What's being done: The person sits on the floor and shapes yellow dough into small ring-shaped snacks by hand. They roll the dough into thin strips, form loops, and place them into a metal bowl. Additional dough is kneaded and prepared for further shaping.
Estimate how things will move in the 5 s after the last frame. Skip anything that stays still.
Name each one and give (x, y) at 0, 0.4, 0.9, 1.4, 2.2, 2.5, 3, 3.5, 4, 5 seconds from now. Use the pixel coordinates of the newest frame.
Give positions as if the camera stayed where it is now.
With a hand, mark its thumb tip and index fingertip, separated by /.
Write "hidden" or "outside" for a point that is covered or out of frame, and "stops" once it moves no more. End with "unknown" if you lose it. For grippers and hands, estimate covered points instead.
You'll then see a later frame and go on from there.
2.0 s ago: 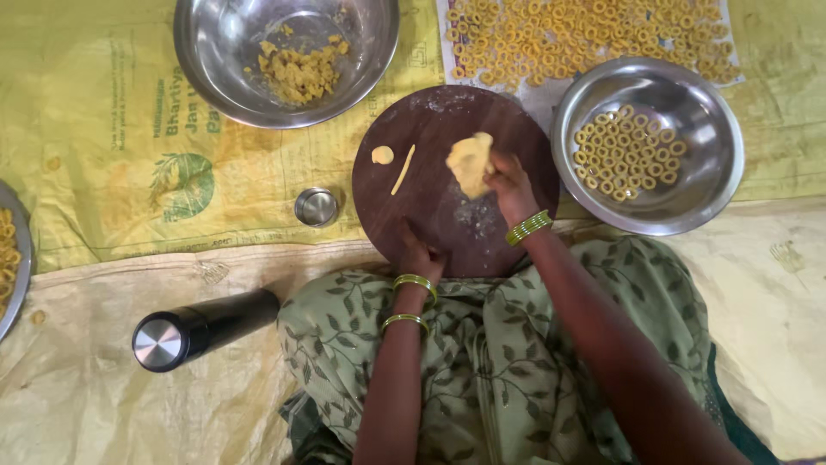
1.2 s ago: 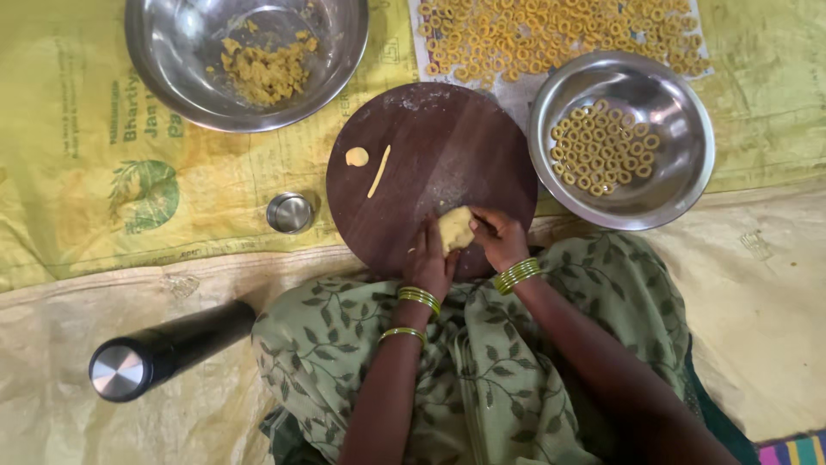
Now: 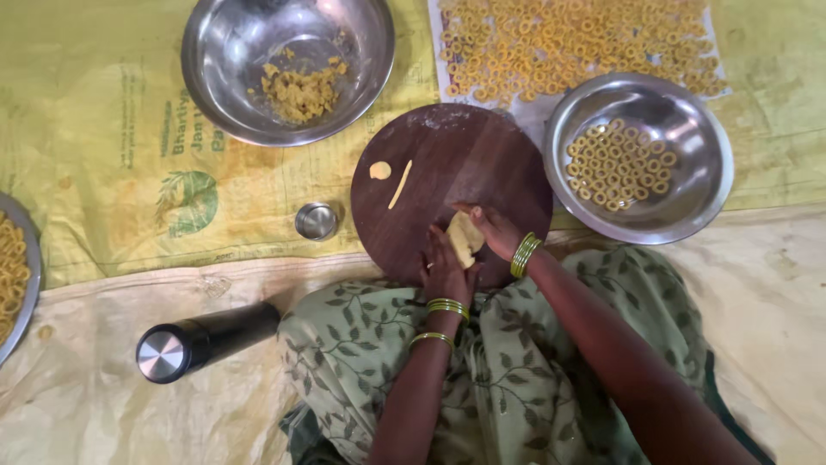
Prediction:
left hand: (481, 264)/(435, 228) (472, 263)/(430, 229) (482, 266)/(430, 230) (478, 268)/(426, 228) (475, 261)/(425, 227) (475, 254)/(427, 225) (472, 259)/(423, 232) (466, 261)/(423, 232) (470, 258)/(417, 232) (453, 266)/(417, 235)
right hand: (474, 212)/(458, 205) (471, 277)/(474, 229) (471, 214)/(469, 197) (482, 231)/(489, 205) (461, 243)/(481, 196) (504, 198)/(481, 192) (459, 214)/(461, 188) (461, 284)/(454, 239) (451, 213)/(446, 209) (450, 302)/(450, 249)

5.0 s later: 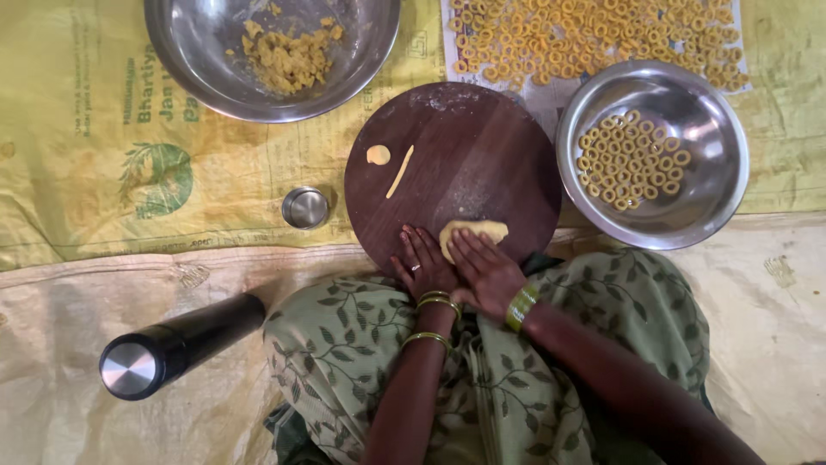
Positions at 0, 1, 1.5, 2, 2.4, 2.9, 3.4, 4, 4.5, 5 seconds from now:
large lump of yellow dough: (470, 238) (456, 215) (472, 194) (465, 184) (473, 169) (480, 209) (487, 224) (484, 220) (474, 219) (476, 222)
left hand: (451, 257)/(416, 224) (471, 257)/(439, 211) (475, 261)/(463, 226) (449, 253)/(446, 226) (447, 254)/(448, 228) (402, 229)/(421, 214) (364, 235)/(442, 212) (471, 235)/(455, 214) (472, 234)/(453, 215) (457, 232)/(451, 223)
right hand: (448, 296)/(451, 241) (472, 223)/(469, 201) (479, 207)/(484, 175) (439, 187)/(459, 171) (434, 172)/(456, 159) (457, 259)/(468, 213) (472, 258)/(476, 247) (502, 222)/(507, 197) (507, 198)/(495, 182) (488, 240)/(490, 231)

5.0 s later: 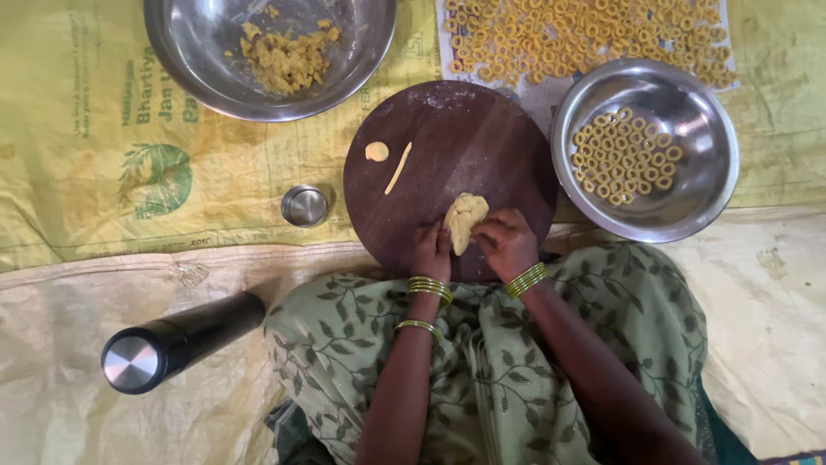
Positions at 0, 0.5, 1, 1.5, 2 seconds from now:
large lump of yellow dough: (465, 220) (461, 222) (467, 216) (449, 199) (449, 213)
left hand: (446, 229)/(440, 220) (442, 232)/(437, 220) (472, 239)/(441, 206) (481, 243)/(435, 208) (475, 240)/(428, 209)
right hand: (476, 237)/(478, 228) (473, 245)/(474, 239) (494, 221)/(491, 203) (432, 215)/(457, 177) (453, 157)/(454, 167)

